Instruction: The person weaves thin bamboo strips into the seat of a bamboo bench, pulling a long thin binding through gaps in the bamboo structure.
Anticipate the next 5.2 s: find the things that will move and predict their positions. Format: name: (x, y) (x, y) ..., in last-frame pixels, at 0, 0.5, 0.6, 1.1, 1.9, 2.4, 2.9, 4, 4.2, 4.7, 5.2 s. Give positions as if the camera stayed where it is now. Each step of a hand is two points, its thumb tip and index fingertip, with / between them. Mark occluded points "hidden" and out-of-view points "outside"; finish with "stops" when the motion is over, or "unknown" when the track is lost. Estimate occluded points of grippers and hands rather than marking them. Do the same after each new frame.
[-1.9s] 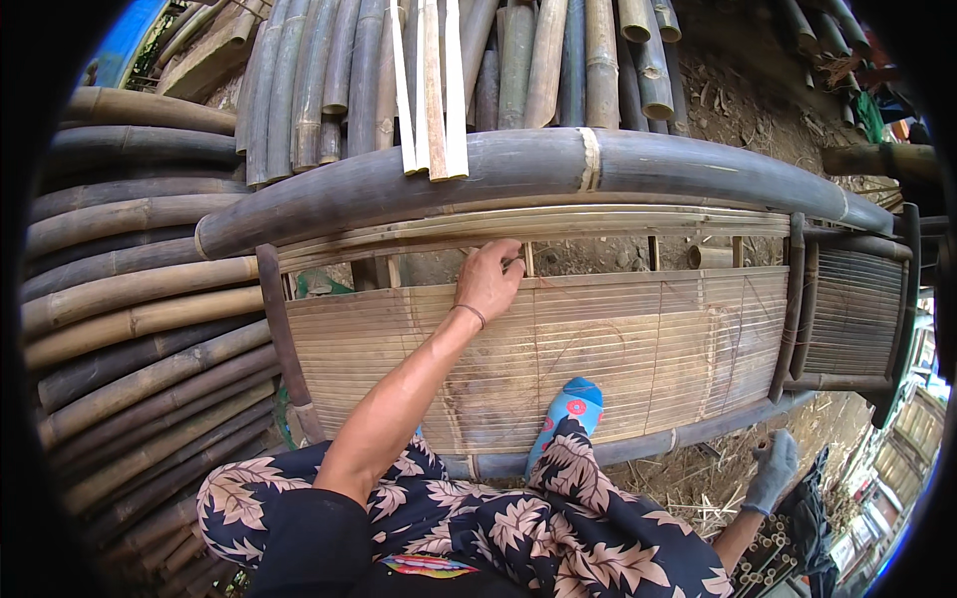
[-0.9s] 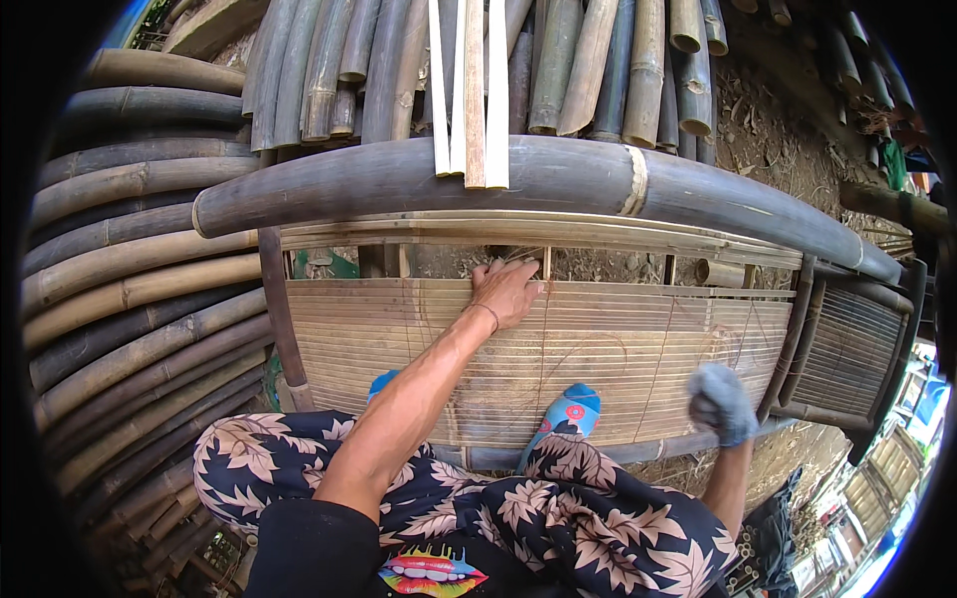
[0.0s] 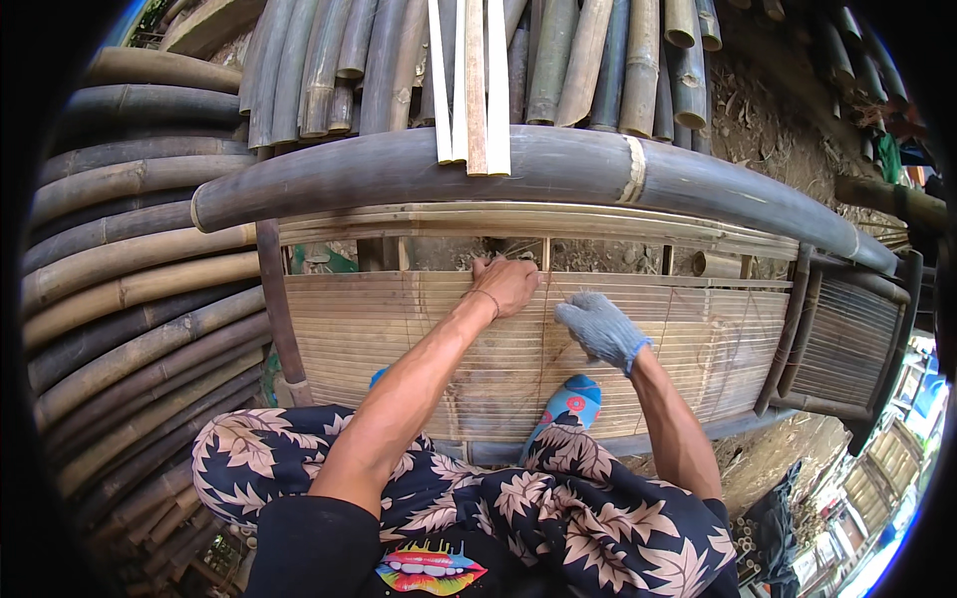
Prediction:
thin brown binding strand: hidden hidden hidden hidden (706, 324) (719, 330) (621, 344) (676, 319) (677, 303) (667, 306) (684, 341)
left hand: (538, 275)/(529, 288) (543, 275)/(537, 282) (543, 271)/(538, 279) (574, 263)/(578, 254) (682, 306)/(682, 299) (722, 328)/(712, 328) (636, 258)/(629, 253) (646, 275)/(629, 279) (645, 277)/(631, 278) (647, 281)/(636, 284) (650, 278)/(637, 285)
right hand: (559, 310)/(568, 330) (594, 347)/(609, 360) (541, 362)/(558, 365) (691, 394)/(684, 409) (730, 350)/(716, 352) (716, 354)/(723, 301) (669, 264)/(666, 264) (784, 417)/(796, 410) (691, 310)/(702, 303) (677, 310)/(674, 328) (721, 307)/(721, 325)

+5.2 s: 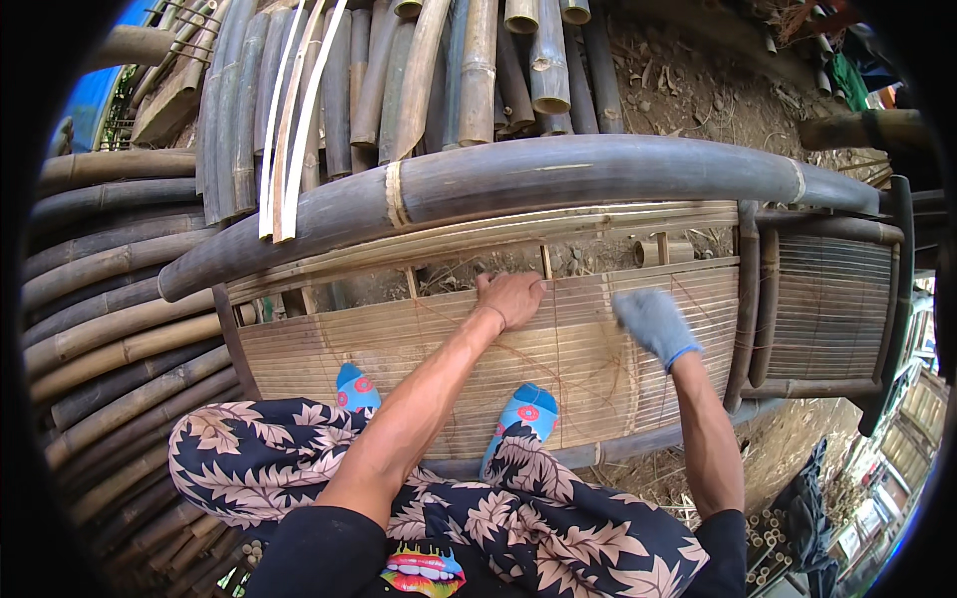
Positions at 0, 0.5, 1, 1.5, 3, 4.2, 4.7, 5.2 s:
thin brown binding strand: (692, 302) (692, 302) (680, 294) (667, 334) (746, 327) (653, 305) hidden hidden
long thin bamboo slat: hidden hidden hidden hidden hidden hidden (507, 242) (469, 275)
left hand: (542, 283)/(536, 293) (536, 285)/(530, 288) (645, 272)/(647, 263) (673, 314)/(679, 303) (639, 256)/(622, 264) (644, 273)/(633, 281) (572, 258)/(573, 239) (575, 262)/(564, 258)
right hand: (623, 299)/(630, 319) (604, 364)/(603, 361) (709, 340)/(722, 328) (676, 350)/(680, 352) (830, 386)/(836, 382) (673, 341)/(674, 344) (715, 305)/(715, 312) (703, 229)/(701, 227)

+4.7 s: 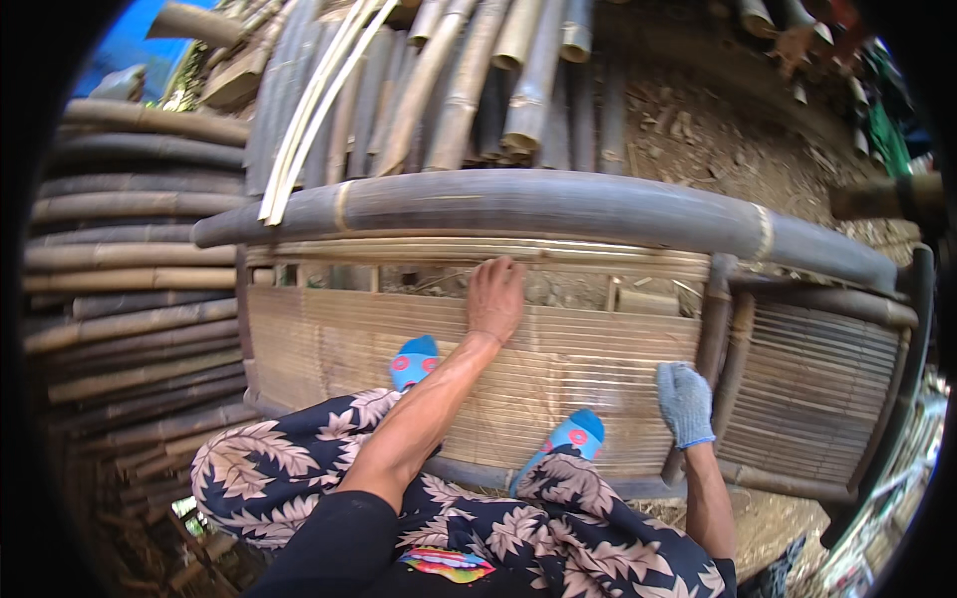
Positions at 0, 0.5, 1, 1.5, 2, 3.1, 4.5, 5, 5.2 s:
thin brown binding strand: hidden hidden hidden hidden hidden hidden (547, 358) (523, 340) (616, 303)
thin brown binding strand: hidden hidden hidden (665, 291) (609, 304) (612, 335) hidden hidden hidden
long thin bamboo slat: (478, 262) (433, 282) (521, 298) (423, 290) stops
left hand: (523, 287)/(526, 269) (524, 291)/(517, 286) (552, 309)/(566, 274) (563, 296)/(572, 291) (602, 302)/(594, 301) (600, 313)/(592, 318) (499, 333)/(507, 329) (508, 318)/(510, 300) (462, 262)/(466, 258)
right hand: (666, 366)/(668, 374) (671, 283)/(673, 282) (705, 322)/(703, 318) (750, 315)/(752, 321) (622, 305)/(624, 290) (615, 348)/(624, 358) (815, 429)/(832, 424) (543, 339)/(550, 334) (693, 298)/(698, 302)

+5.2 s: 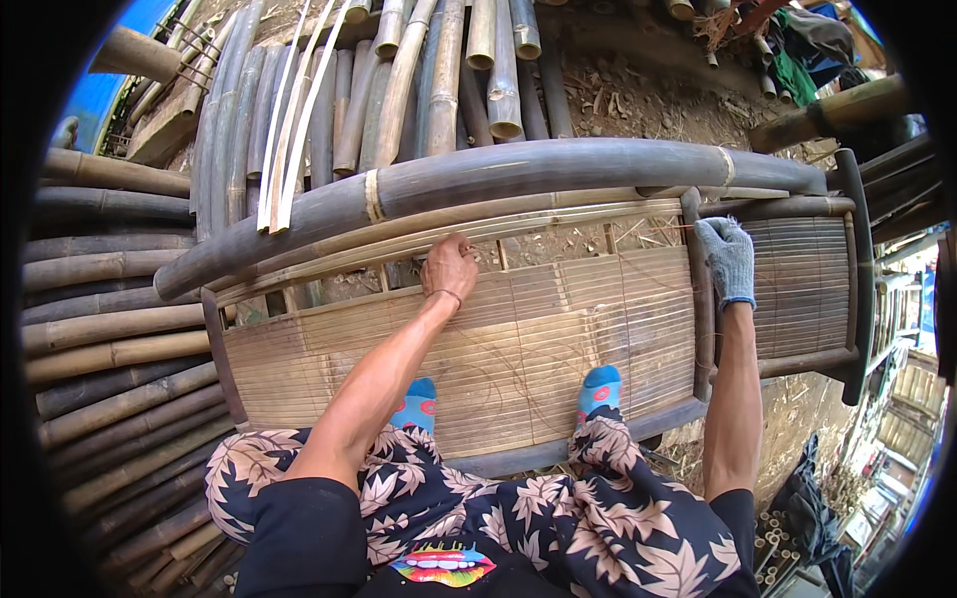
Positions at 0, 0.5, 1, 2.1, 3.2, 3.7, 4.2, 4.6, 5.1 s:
thin brown binding strand: hidden hidden hidden hidden (496, 343) (463, 341) (497, 339) (447, 362) (412, 341)
thin brown binding strand: (628, 247) (504, 273) (632, 285) (556, 241) hidden hidden hidden hidden hidden
left hand: (471, 252)/(472, 249) (496, 269)/(492, 271) (489, 253)/(490, 255) (501, 285)/(500, 290) (467, 322)/(466, 319) (463, 344)/(460, 332) (452, 338)/(443, 338) (432, 388)/(423, 383) (409, 337)/(414, 324)
right hand: (687, 224)/(689, 228) (517, 265)/(517, 263) (771, 375)/(766, 379) (611, 186)/(580, 209) (763, 365)/(779, 359) (529, 355)/(535, 357) (882, 402)/(885, 390) (478, 315)/(499, 293) (424, 355)/(433, 363)

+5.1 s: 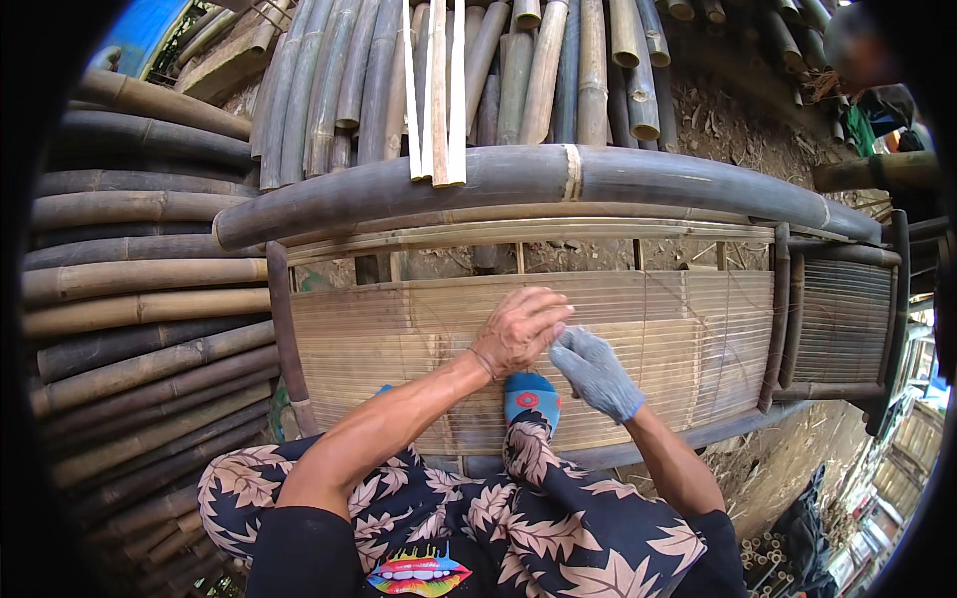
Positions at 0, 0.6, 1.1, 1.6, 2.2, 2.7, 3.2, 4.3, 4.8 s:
thin brown binding strand: (559, 329) (638, 271) (534, 256) (669, 295) (549, 302) (557, 287) (538, 316) hidden hidden
thin brown binding strand: hidden hidden hidden hidden hidden hidden hidden (526, 304) (445, 322)
left hand: (566, 326)/(570, 312) (494, 269)/(487, 274) (510, 268)/(505, 271) (509, 253)/(504, 263) (521, 281)/(517, 290) (521, 284)/(517, 284) (522, 286)/(516, 298) (432, 305)/(448, 295) (426, 315)/(432, 306)
right hand: (566, 345)/(569, 353) (687, 257)/(689, 261) (554, 268)/(554, 253) (676, 373)/(682, 371) (555, 300)/(573, 278) (580, 280)/(599, 271) (550, 318)/(561, 337) (756, 344)/(760, 355) (457, 324)/(465, 302)

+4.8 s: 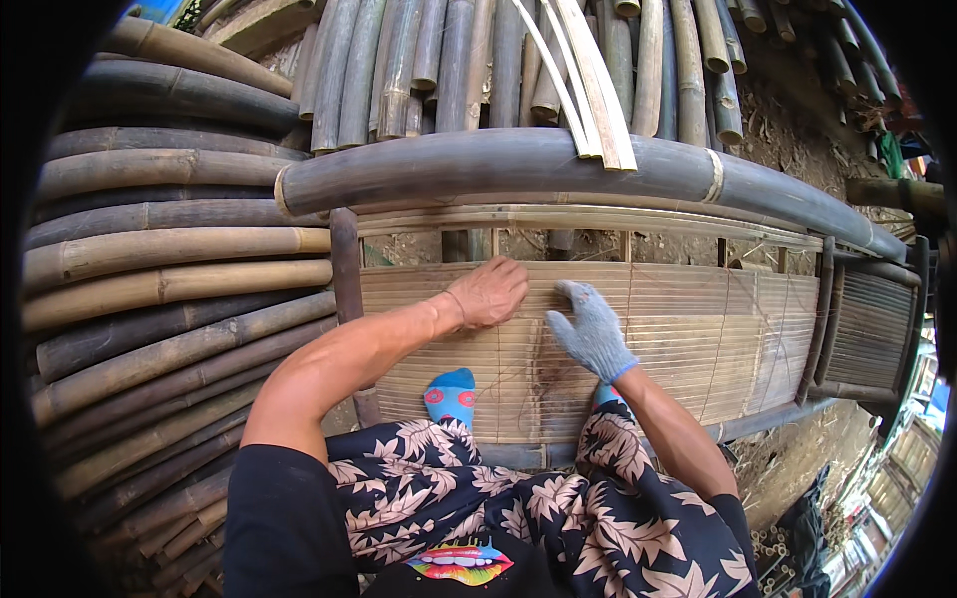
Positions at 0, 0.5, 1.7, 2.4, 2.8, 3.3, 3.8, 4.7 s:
thin brown binding strand: (538, 306) (619, 255) (553, 318) (517, 273) (487, 270) (493, 292) hidden hidden
long thin bamboo slat: hidden hidden hidden hidden hidden hidden (598, 242) (593, 270)
left hand: (513, 299)/(521, 290) (447, 221)/(452, 219) (481, 242)/(478, 228) (489, 269)/(487, 258) (490, 270)/(489, 277) (489, 272)/(488, 273) (465, 265)/(456, 232) (457, 266)/(448, 266)
right hand: (554, 310)/(562, 287) (725, 250)/(724, 250) (666, 392)/(649, 408) (515, 284)/(531, 277) (510, 264)/(538, 279) (506, 315)/(513, 331) (607, 222)/(604, 227) (630, 241)/(633, 250)

